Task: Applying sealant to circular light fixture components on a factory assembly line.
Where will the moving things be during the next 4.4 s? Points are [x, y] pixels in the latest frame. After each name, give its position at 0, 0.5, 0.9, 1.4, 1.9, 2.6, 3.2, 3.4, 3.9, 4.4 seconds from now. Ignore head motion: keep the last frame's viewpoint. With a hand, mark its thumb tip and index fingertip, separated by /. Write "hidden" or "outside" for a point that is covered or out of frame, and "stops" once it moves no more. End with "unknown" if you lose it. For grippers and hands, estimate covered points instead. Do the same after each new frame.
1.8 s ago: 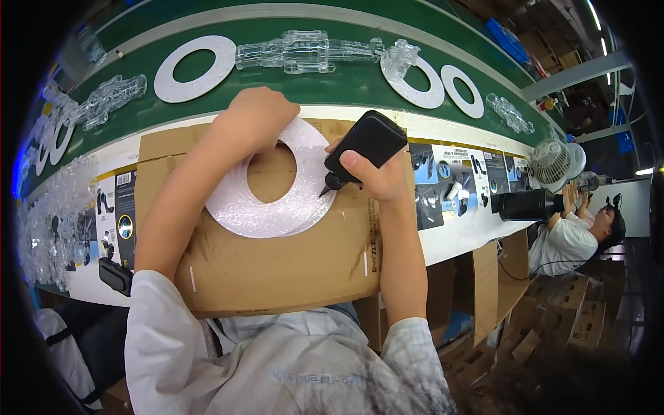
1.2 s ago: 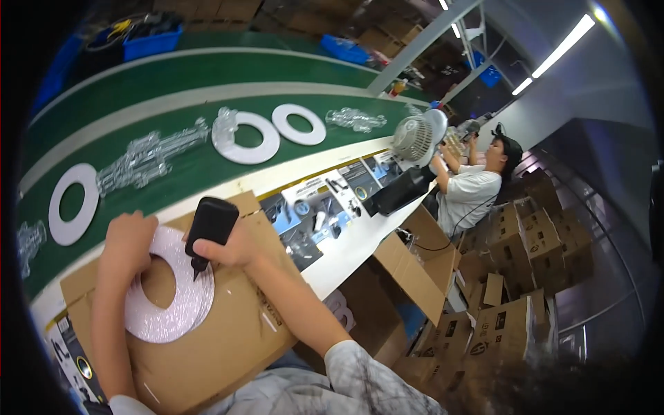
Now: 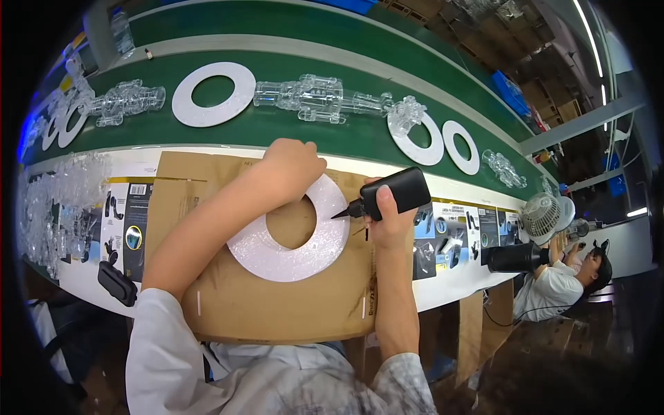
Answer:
black squeeze bottle with nozzle: [392, 195] [390, 199] [388, 200] [388, 199] [393, 198] [407, 199] stops
right hand: [383, 188]/[375, 183] [380, 189]/[374, 187] [377, 191]/[374, 186] [378, 190]/[373, 187] [380, 188]/[374, 186] [397, 195]/[400, 182] stops

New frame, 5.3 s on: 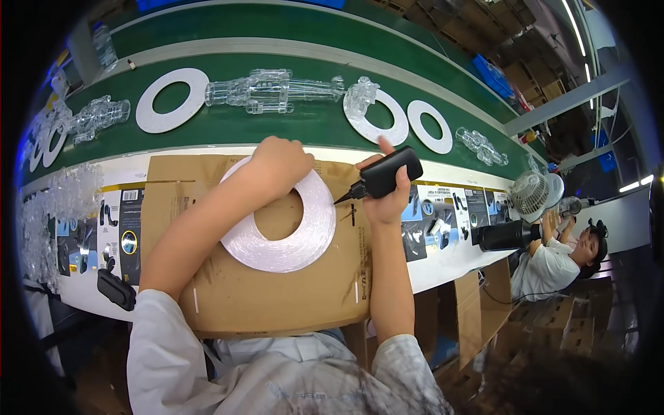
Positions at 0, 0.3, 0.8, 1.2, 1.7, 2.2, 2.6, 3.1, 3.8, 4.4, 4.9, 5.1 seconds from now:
black squeeze bottle with nozzle: [387, 174] [383, 178] [380, 195] [381, 204] [381, 208] [384, 208] [385, 205] [383, 207] [381, 208] [395, 206] stops
white glittery ring: [278, 213] [280, 214] [286, 218] [288, 220] [289, 221] [290, 220] [288, 221] stops
left hand: [273, 183]/[288, 164] [283, 184]/[302, 165] [289, 186]/[302, 177] [297, 183]/[305, 180] [301, 187]/[309, 181] [297, 189]/[316, 175] [293, 190]/[316, 173] [294, 188]/[309, 176] [294, 187]/[311, 175] [293, 188]/[314, 174] [292, 193]/[312, 174] [292, 193]/[313, 174]
right hand: [406, 169]/[378, 141] [403, 177]/[393, 135] [438, 186]/[398, 169] [417, 167]/[397, 194] [415, 171]/[393, 200] [418, 173]/[395, 202] [420, 170]/[399, 197] [426, 179]/[399, 201] [423, 181]/[396, 202] [434, 175]/[411, 199] stops

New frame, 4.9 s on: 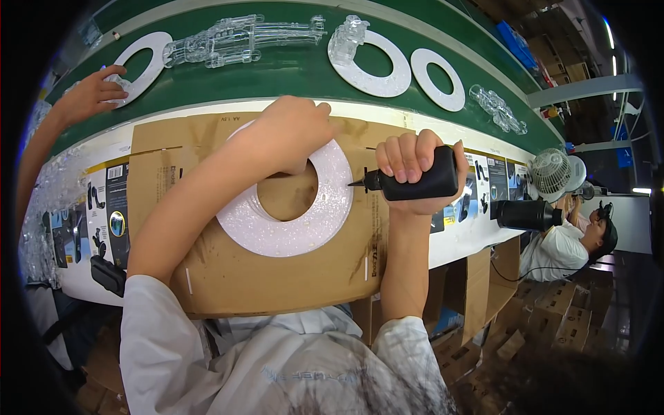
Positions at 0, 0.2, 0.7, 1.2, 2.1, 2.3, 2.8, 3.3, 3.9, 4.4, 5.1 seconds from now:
black squeeze bottle with nozzle: [414, 175] [414, 175] [413, 181] [410, 179] [411, 171] [402, 180] [400, 187] [405, 182] [406, 183] [407, 181] [429, 185]
right hand: [461, 142]/[431, 169] [462, 142]/[430, 170] [456, 140]/[429, 175] [447, 137]/[422, 171] [464, 139]/[431, 160] [457, 145]/[423, 172] [449, 148]/[416, 180] [453, 143]/[422, 174] [460, 154]/[426, 177] [459, 155]/[425, 176] [478, 156]/[446, 179]

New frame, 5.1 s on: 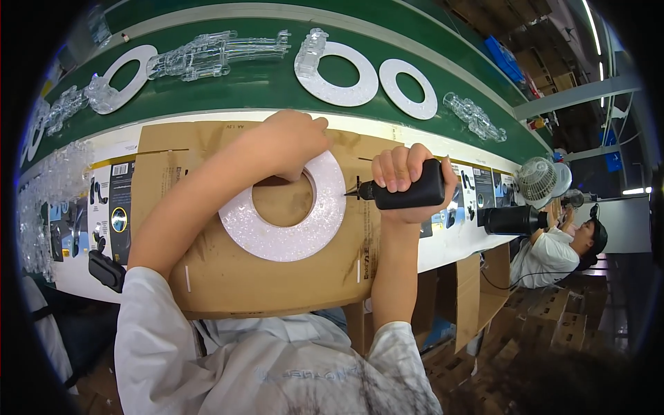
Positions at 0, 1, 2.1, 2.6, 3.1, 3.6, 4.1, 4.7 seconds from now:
black squeeze bottle with nozzle: [406, 187] [407, 187] [403, 185] [423, 183] [400, 182] [382, 195] [377, 198] [382, 191]
white glittery ring: [282, 198] [287, 199] [289, 198] [281, 179] [167, 148] [167, 158] stops
left hand: [291, 168]/[311, 149] [291, 170]/[312, 149] [296, 169]/[317, 147] [285, 150]/[300, 132] [168, 121]/[177, 91] [271, 136]/[273, 103] [294, 157]/[287, 141] [342, 128]/[351, 105]
right hand: [452, 158]/[421, 180] [442, 150]/[417, 177] [438, 148]/[414, 177] [459, 156]/[443, 175] [439, 148]/[417, 173] [418, 154]/[390, 189] [415, 158]/[387, 192] [422, 153]/[388, 182]

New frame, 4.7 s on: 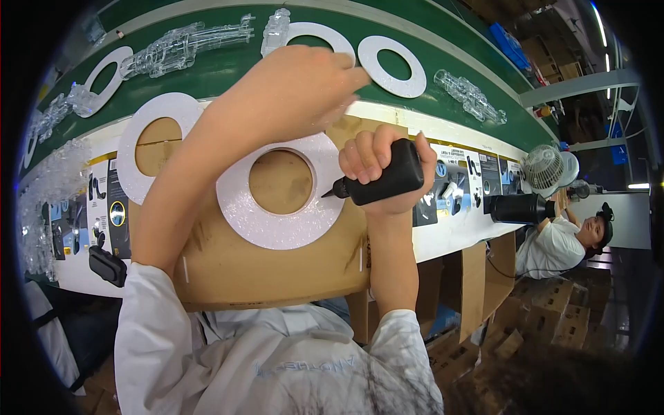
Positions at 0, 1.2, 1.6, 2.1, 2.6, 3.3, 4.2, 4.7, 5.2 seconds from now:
black squeeze bottle with nozzle: [382, 174] hidden hidden hidden [383, 109] [380, 104] [375, 122] [362, 93] [381, 96]
left hand: [339, 109]/[347, 85] [398, 129]/[372, 120] [384, 124]/[366, 122] [380, 125]/[365, 119] [407, 133]/[403, 124] [412, 134]/[413, 111] [400, 127]/[413, 91] [403, 118]/[402, 90] [405, 118]/[407, 82]
right hand: [424, 134]/[388, 164] [331, 148]/[347, 128] [323, 148]/[359, 112] [319, 150]/[353, 113] [330, 152]/[347, 116] [392, 124]/[372, 125] [354, 142]/[350, 127] [383, 130]/[375, 119] [346, 135]/[352, 121]

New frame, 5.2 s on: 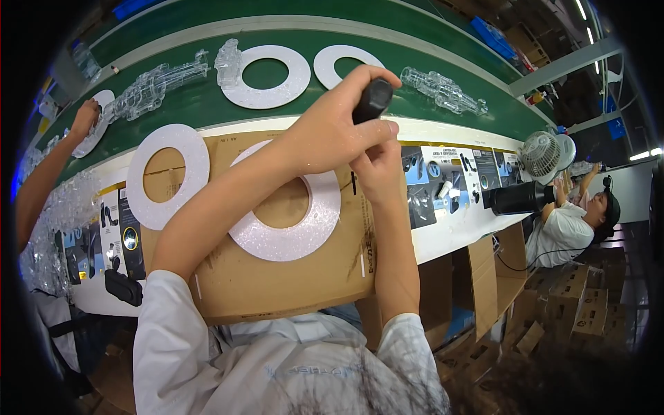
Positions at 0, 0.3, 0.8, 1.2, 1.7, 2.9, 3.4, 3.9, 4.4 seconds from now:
black squeeze bottle with nozzle: [370, 109] [360, 132] [369, 146] [367, 145] [362, 141] [362, 141] [388, 153] [378, 145] [373, 146]
left hand: [394, 128]/[392, 93] [392, 142]/[400, 116] [395, 175]/[388, 170] [397, 171]/[383, 171] [392, 156]/[362, 170] [389, 156]/[358, 166] [391, 162]/[372, 136] [376, 169]/[333, 142] [370, 168]/[334, 149]
right hand: [343, 150]/[347, 135] [325, 176]/[341, 137] [319, 183]/[328, 152] [319, 183]/[327, 152] [320, 186]/[332, 147] [318, 185]/[331, 143] [343, 175]/[352, 144] [346, 168]/[352, 149] [343, 175]/[346, 156]

